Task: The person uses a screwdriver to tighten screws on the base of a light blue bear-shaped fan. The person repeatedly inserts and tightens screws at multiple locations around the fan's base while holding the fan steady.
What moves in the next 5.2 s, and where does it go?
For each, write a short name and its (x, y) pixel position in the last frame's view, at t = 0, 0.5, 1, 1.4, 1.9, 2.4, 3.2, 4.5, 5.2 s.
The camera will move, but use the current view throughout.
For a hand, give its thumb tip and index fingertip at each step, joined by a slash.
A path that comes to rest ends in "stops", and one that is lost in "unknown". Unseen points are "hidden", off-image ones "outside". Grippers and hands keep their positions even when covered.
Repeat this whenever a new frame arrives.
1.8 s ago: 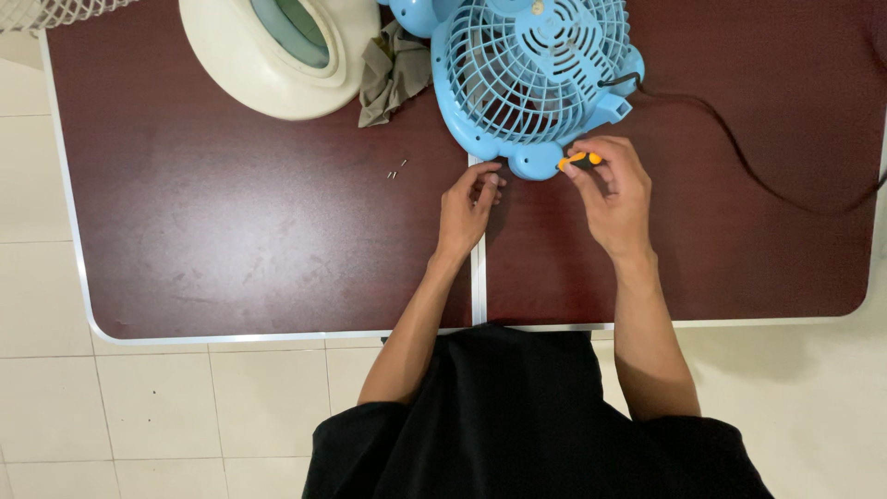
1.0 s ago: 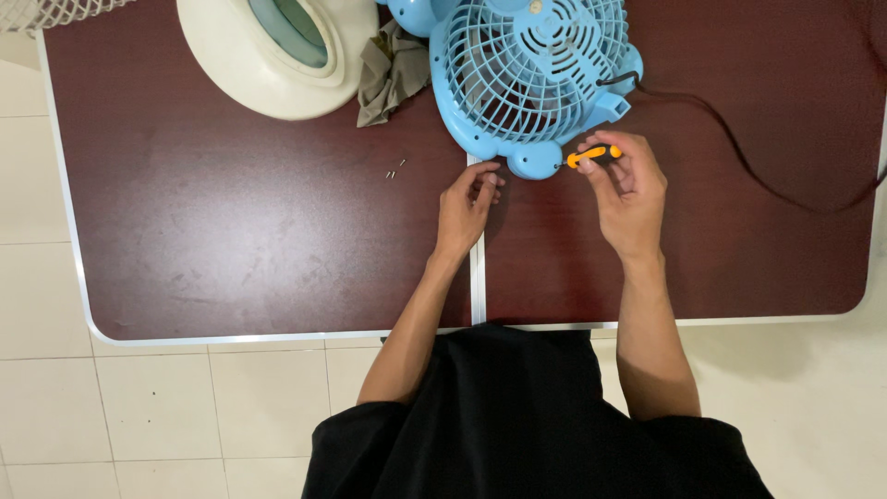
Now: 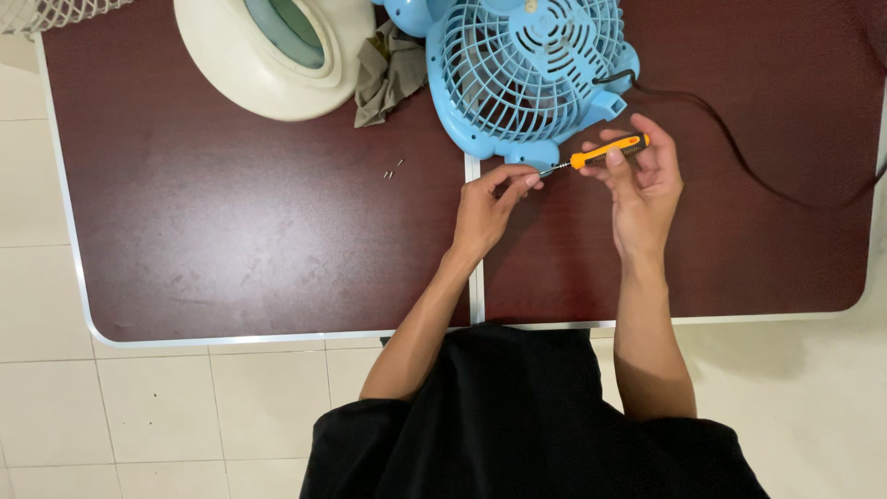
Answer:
orange and black screwdriver: (600, 152) (600, 155) (597, 157) (583, 167) (569, 175) (563, 175) (565, 175) (559, 177) (564, 169)
left hand: (533, 179)/(537, 173) (536, 183)/(541, 177) (544, 188)/(547, 176) (556, 195)/(558, 172) (562, 200)/(563, 177) (564, 202)/(565, 183) (550, 200)/(552, 186) (535, 185)/(536, 173) (527, 179)/(528, 162)
right hand: (612, 149)/(631, 117) (614, 149)/(631, 117) (619, 149)/(625, 119) (611, 152)/(589, 147) (590, 159)/(558, 160) (582, 161)/(549, 165) (590, 158)/(561, 156) (584, 163)/(561, 161) (594, 169)/(584, 154)

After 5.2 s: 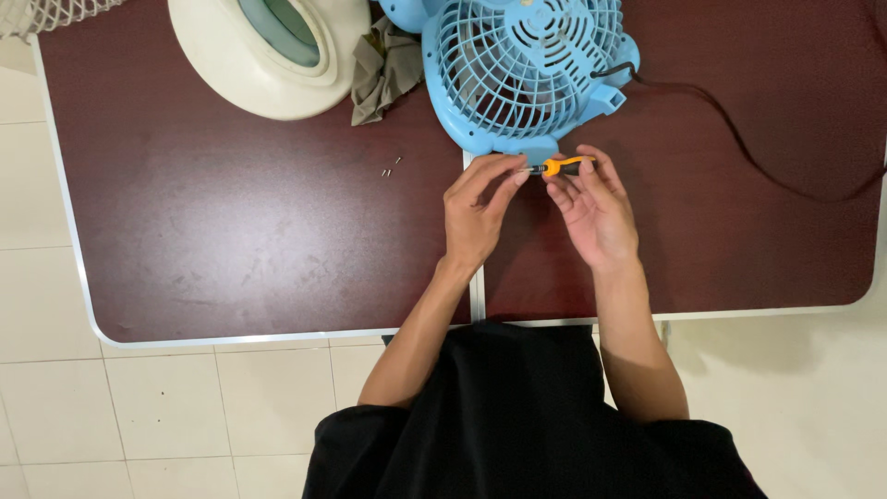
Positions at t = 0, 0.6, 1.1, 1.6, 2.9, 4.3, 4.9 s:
orange and black screwdriver: (560, 165) (603, 151) (569, 154) (565, 157) (567, 155) (573, 148) (576, 147)
right hand: (590, 164)/(580, 149) (609, 151)/(622, 134) (562, 163)/(561, 134) (552, 164)/(560, 144) (560, 162)/(564, 135) (564, 156)/(572, 122) (566, 157)/(576, 121)

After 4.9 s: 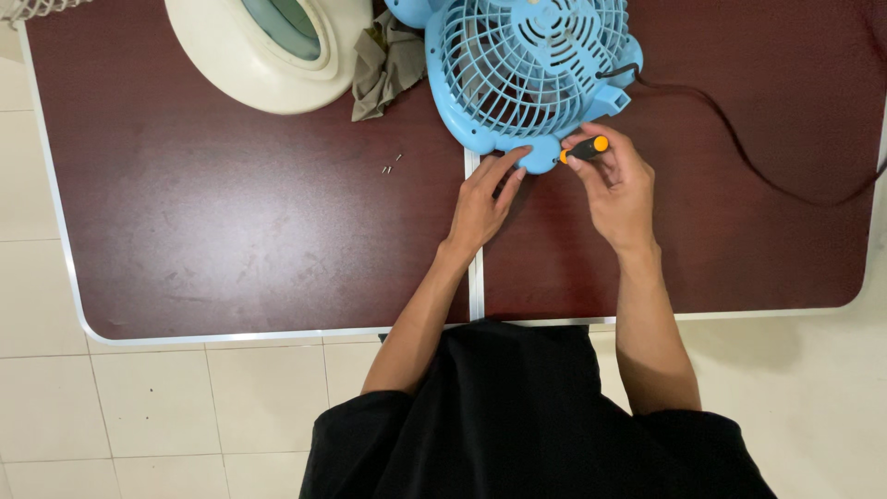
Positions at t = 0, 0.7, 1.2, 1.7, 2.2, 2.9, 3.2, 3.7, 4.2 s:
orange and black screwdriver: (582, 150) (582, 155) (608, 150) (597, 161) (609, 159) (608, 158) (700, 79) (635, 56) (635, 115)
left hand: (524, 174)/(529, 147) (525, 174)/(530, 147) (526, 177)/(529, 148) (539, 182)/(541, 172) (548, 186)/(548, 174) (555, 193)/(558, 172) (517, 163)/(486, 137) (529, 162)/(466, 111) (513, 142)/(458, 80)
right hand: (571, 160)/(582, 125) (572, 157)/(584, 136) (611, 148)/(634, 120) (606, 157)/(625, 128) (610, 154)/(641, 125) (612, 150)/(636, 124) (689, 64)/(707, 38) (611, 48)/(631, 46) (607, 108)/(628, 109)

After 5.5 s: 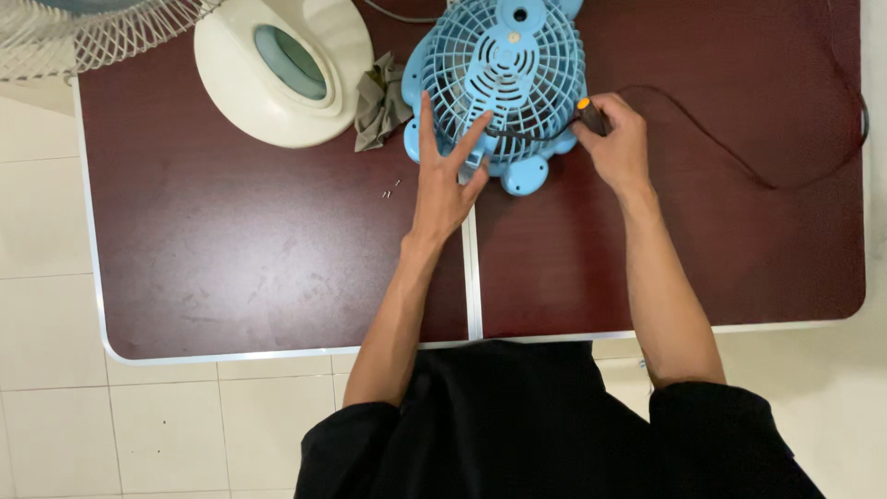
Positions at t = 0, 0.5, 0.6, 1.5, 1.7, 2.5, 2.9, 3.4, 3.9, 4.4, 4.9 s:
orange and black screwdriver: (592, 116) (670, 135) (669, 135) (534, 174) (528, 174) (534, 180) (530, 176) (527, 178) (534, 177) stops
left hand: (484, 164)/(488, 115) (477, 190)/(459, 166) (483, 196)/(465, 179) (521, 197)/(514, 165) stops
right hand: (575, 128)/(581, 112) (656, 113)/(644, 117) (657, 116)/(644, 126) (518, 185)/(523, 160) (517, 188)/(521, 163) (526, 187)/(530, 169) (525, 184)/(528, 167) (526, 184)/(527, 171) (525, 181)/(534, 171) (527, 184)/(531, 166) (525, 181)/(529, 165)

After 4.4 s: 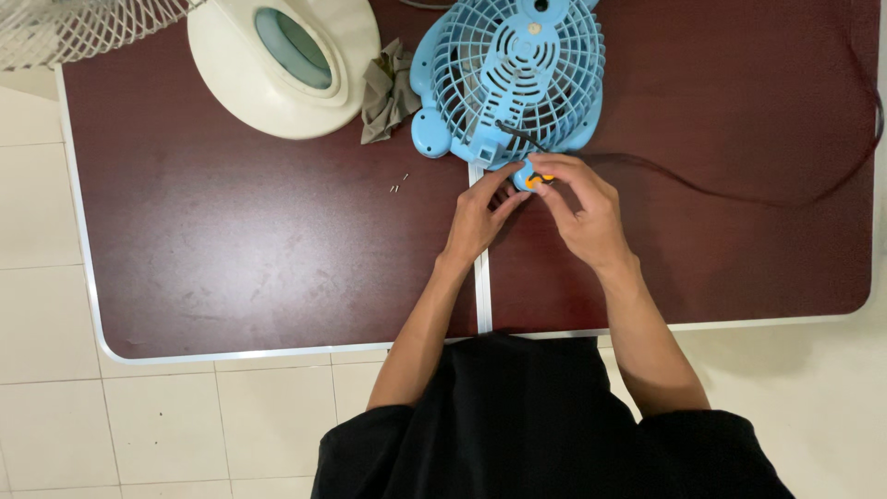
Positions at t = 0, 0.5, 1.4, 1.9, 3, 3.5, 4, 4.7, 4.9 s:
right hand: (536, 189)/(541, 171) (533, 185)/(538, 169) (529, 192)/(536, 168) (547, 181)/(548, 156) (526, 195)/(532, 176) (532, 191)/(535, 167) (527, 190)/(539, 171) (537, 183)/(544, 161) (543, 178)/(550, 154)

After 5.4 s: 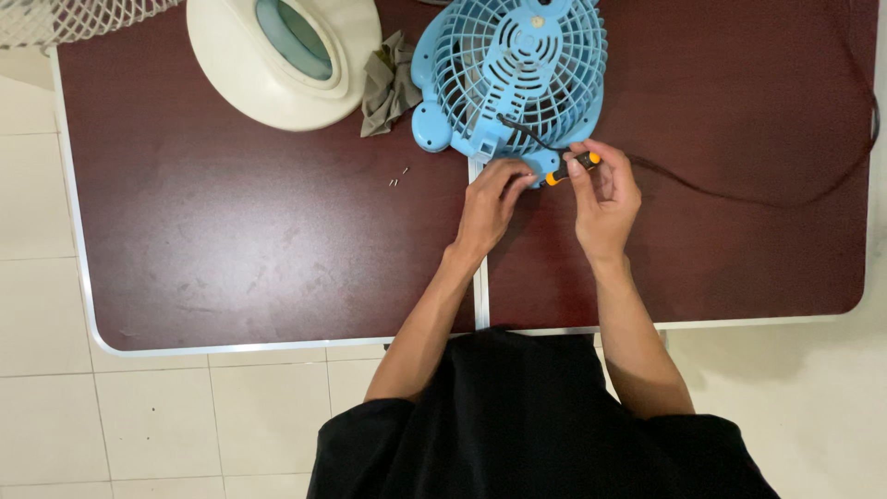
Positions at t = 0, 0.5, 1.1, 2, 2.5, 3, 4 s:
orange and black screwdriver: (570, 168) (567, 168) (572, 167) (594, 173) (601, 156) (575, 161) (565, 158)
left hand: (531, 178)/(527, 169) (528, 188)/(532, 173) (525, 188)/(526, 180) (531, 192)/(526, 167) (536, 192)/(544, 168) stops
right hand: (572, 165)/(587, 141) (575, 165)/(590, 142) (590, 160)/(602, 143) (614, 165)/(626, 145) (604, 154)/(622, 134) (567, 168)/(585, 146) (556, 164)/(567, 148)

